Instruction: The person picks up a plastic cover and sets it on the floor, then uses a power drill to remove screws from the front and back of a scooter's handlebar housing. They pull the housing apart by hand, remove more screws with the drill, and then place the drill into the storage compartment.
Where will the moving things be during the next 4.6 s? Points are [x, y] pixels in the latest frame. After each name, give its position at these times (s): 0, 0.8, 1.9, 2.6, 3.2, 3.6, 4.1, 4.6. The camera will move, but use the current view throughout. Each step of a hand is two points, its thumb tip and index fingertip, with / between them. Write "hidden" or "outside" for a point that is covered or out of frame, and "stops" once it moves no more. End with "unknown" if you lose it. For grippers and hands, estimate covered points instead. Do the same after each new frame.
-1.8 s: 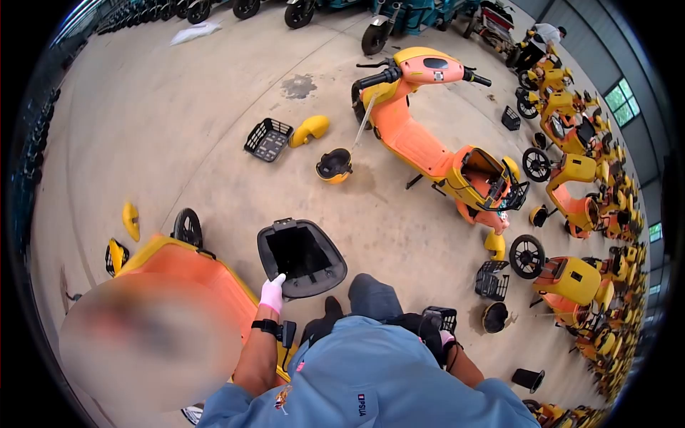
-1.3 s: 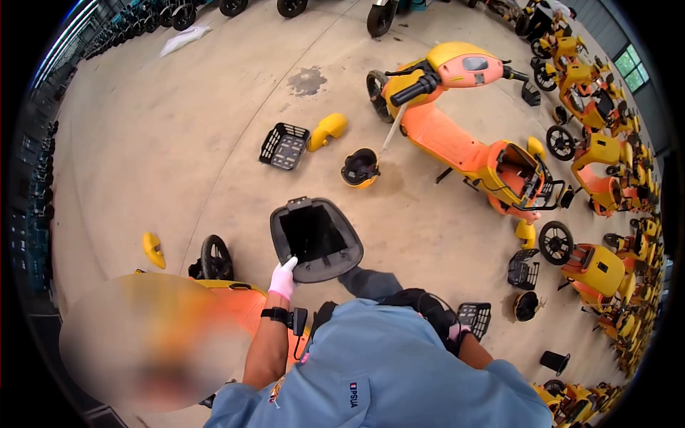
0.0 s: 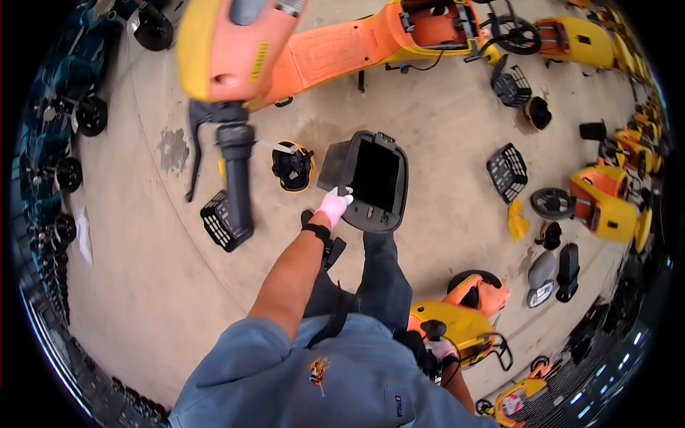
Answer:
black plastic storage bin: [370, 181] [370, 111] stops
black cordless power drill: [433, 334] [452, 265] [456, 266] [485, 177] [369, 107] [335, 102] [331, 102] [332, 108]
left hand: [352, 196]/[353, 187] [350, 151]/[350, 146] [343, 148]/[339, 152] [309, 123]/[291, 100] [247, 104]/[182, 75] stops
right hand: [425, 344]/[426, 343] [446, 275]/[447, 277] [450, 278]/[451, 279] [476, 184]/[477, 190] [349, 155]/[336, 129] [326, 148]/[311, 128] [327, 149]/[308, 131] [323, 159]/[306, 145]

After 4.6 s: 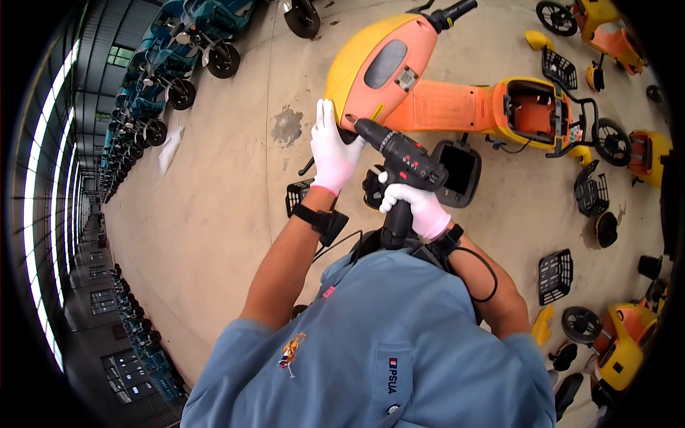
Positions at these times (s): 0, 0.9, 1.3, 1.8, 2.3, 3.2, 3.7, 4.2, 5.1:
black cordless power drill: [408, 160] [408, 161] [404, 164] [407, 161] [412, 161] [408, 163] [404, 176] [404, 170] [407, 165]
right hand: [390, 188]/[385, 176] [394, 185]/[389, 173] [394, 187]/[390, 169] [394, 185]/[390, 170] [390, 188]/[380, 177] [403, 186]/[396, 167] [385, 204]/[381, 186] [385, 197]/[373, 186] [386, 187]/[377, 182]

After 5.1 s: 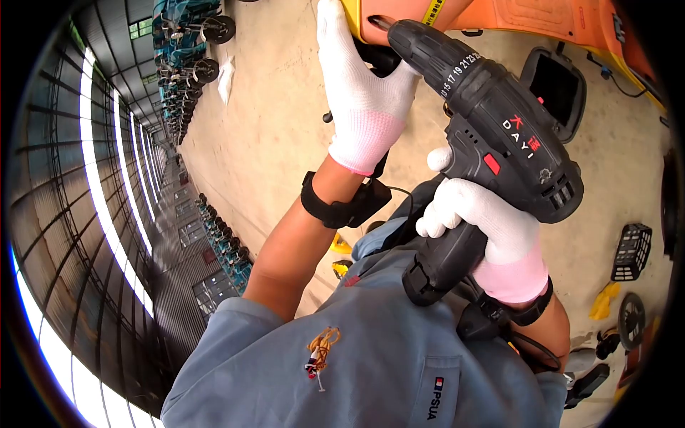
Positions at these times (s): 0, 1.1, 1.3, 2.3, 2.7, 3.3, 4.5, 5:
black cordless power drill: [503, 133] [503, 124] [506, 125] [505, 197] [497, 207] [512, 170] [516, 159] [490, 134]
left hand: [419, 53]/outside [417, 56]/outside [416, 56]/[332, 1] [373, 79]/[387, 105] [388, 82]/[404, 99] [427, 93]/[437, 71] [357, 81]/[314, 40] [411, 77]/[340, 18]
right hand: [455, 184]/[440, 163] [467, 179]/[461, 135] [485, 176]/[476, 129] [487, 219]/[479, 212] [482, 227]/[480, 219] [498, 245]/[467, 209] [478, 211]/[472, 173] [447, 187]/[440, 148]

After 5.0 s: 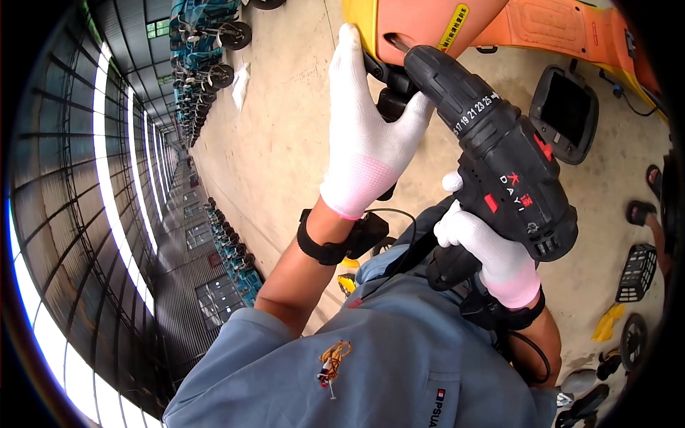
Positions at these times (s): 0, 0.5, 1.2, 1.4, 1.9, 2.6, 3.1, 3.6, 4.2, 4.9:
black cordless power drill: [503, 160] [505, 161] [506, 159] [505, 159] [502, 159] [515, 164] [520, 161] [564, 180] [631, 291] hidden
left hand: [424, 98]/[353, 34] [420, 91]/[351, 31] [419, 87]/[353, 31] [419, 91]/[355, 31] [419, 93]/[352, 30] [425, 86]/[355, 31] [408, 71]/[385, 29] [416, 57]/[405, 44] [556, 163]/[554, 159] [643, 165]/[639, 102]
right hand: [456, 215]/[452, 173] [447, 227]/[434, 190] [464, 219]/[464, 264] [464, 222]/[450, 234] [451, 226]/[440, 204] [472, 231]/[456, 207] [484, 228]/[466, 204] [523, 247]/[500, 205] [629, 273]/[627, 268] [653, 283]/[658, 259]

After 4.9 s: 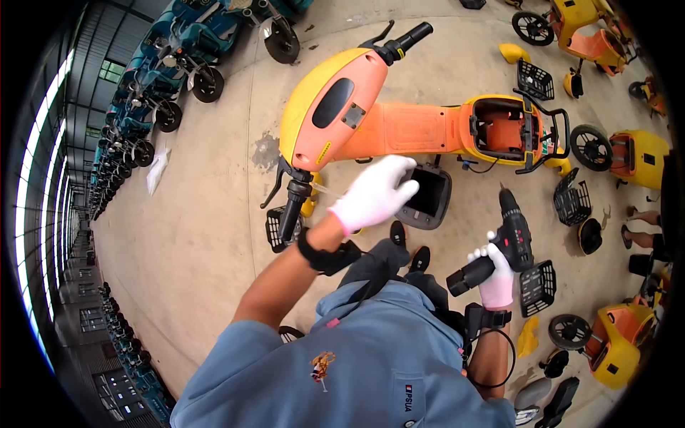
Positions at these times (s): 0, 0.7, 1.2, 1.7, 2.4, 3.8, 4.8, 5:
black cordless power drill: [514, 235] [430, 104] [423, 93] [420, 91] [416, 103] [417, 99] [423, 107] [428, 105]
left hand: [413, 181]/[411, 159] [373, 76]/[361, 43] [371, 78]/[366, 45] unknown
right hand: [490, 243]/[490, 232] [411, 120]/[400, 112] [406, 108]/[398, 104] [406, 108]/[400, 101] [410, 123]/[407, 114] [420, 110]/[414, 92] [423, 127]/[417, 111] [428, 124]/[422, 110]

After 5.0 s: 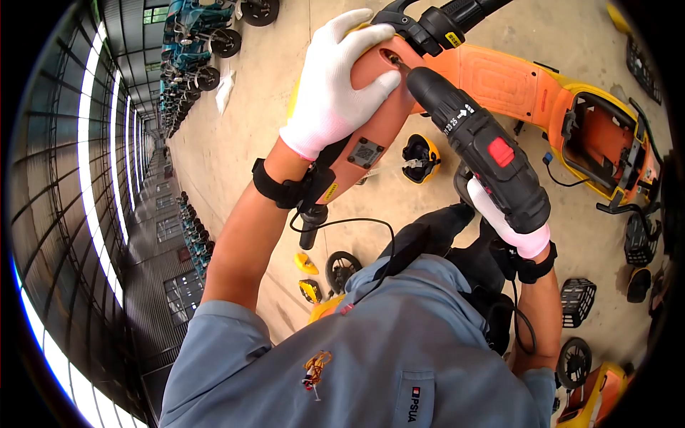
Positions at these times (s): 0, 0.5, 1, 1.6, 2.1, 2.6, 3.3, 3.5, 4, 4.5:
black cordless power drill: [488, 152] [516, 163] [579, 226] [541, 272] [515, 241] [511, 189] [483, 128] [480, 122] [458, 82] [448, 76]
left hand: [396, 73]/[391, 25] [408, 72]/[414, 59] [470, 209]/[466, 203] [469, 200]/[466, 190] [416, 183]/[413, 177] [375, 146]/[343, 143] [376, 118]/[350, 112] stops
right hand: [476, 186]/[473, 165] [491, 200]/[491, 167] [551, 245]/[549, 220] [522, 270]/[524, 261] [494, 247]/[495, 238] [495, 212]/[496, 193] [473, 153]/[467, 143] [477, 152]/[468, 136] [464, 112]/[444, 99] [456, 104]/[436, 95]

